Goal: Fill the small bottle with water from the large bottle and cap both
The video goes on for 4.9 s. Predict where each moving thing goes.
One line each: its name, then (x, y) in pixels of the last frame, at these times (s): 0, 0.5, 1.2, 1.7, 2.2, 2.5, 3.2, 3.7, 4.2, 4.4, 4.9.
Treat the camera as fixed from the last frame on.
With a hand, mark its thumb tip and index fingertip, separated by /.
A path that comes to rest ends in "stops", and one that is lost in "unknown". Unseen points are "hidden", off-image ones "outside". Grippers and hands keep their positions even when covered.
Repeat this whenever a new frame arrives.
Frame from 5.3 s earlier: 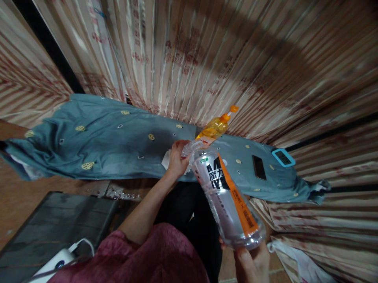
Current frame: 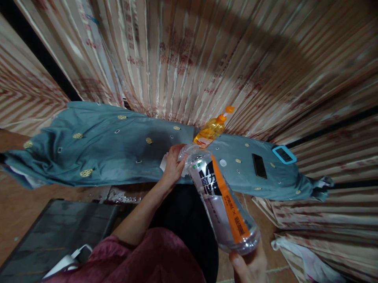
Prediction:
right hand: (232, 243)/(240, 214) (230, 243)/(241, 216) (227, 245)/(241, 216) (227, 245)/(243, 214) (223, 247)/(240, 217) stops

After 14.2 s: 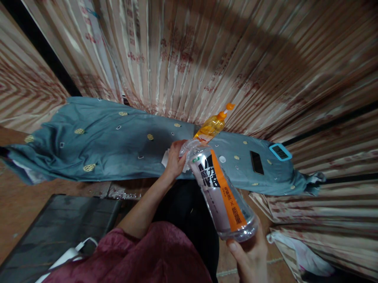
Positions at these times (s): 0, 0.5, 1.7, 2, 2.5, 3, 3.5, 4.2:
large clear bottle with orange and silver label: (220, 192) (220, 192) (221, 192) (221, 192) (220, 192) (218, 190) (215, 189) (213, 189)
right hand: (224, 233)/(240, 209) (224, 232)/(240, 210) (225, 232)/(240, 211) (224, 233)/(239, 211) (225, 232)/(239, 210) (229, 230)/(236, 207) (227, 231)/(231, 206) (224, 227)/(230, 201)

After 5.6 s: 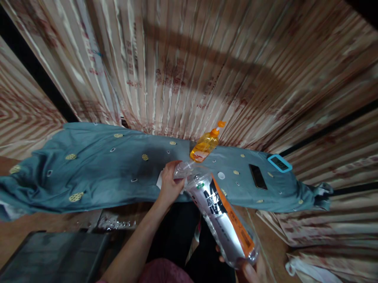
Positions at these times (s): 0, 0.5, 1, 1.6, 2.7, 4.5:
right hand: (243, 256)/(237, 231) (240, 259)/(237, 230) (243, 265)/(241, 228) (243, 257)/(245, 228) (249, 268)/(246, 234) unknown

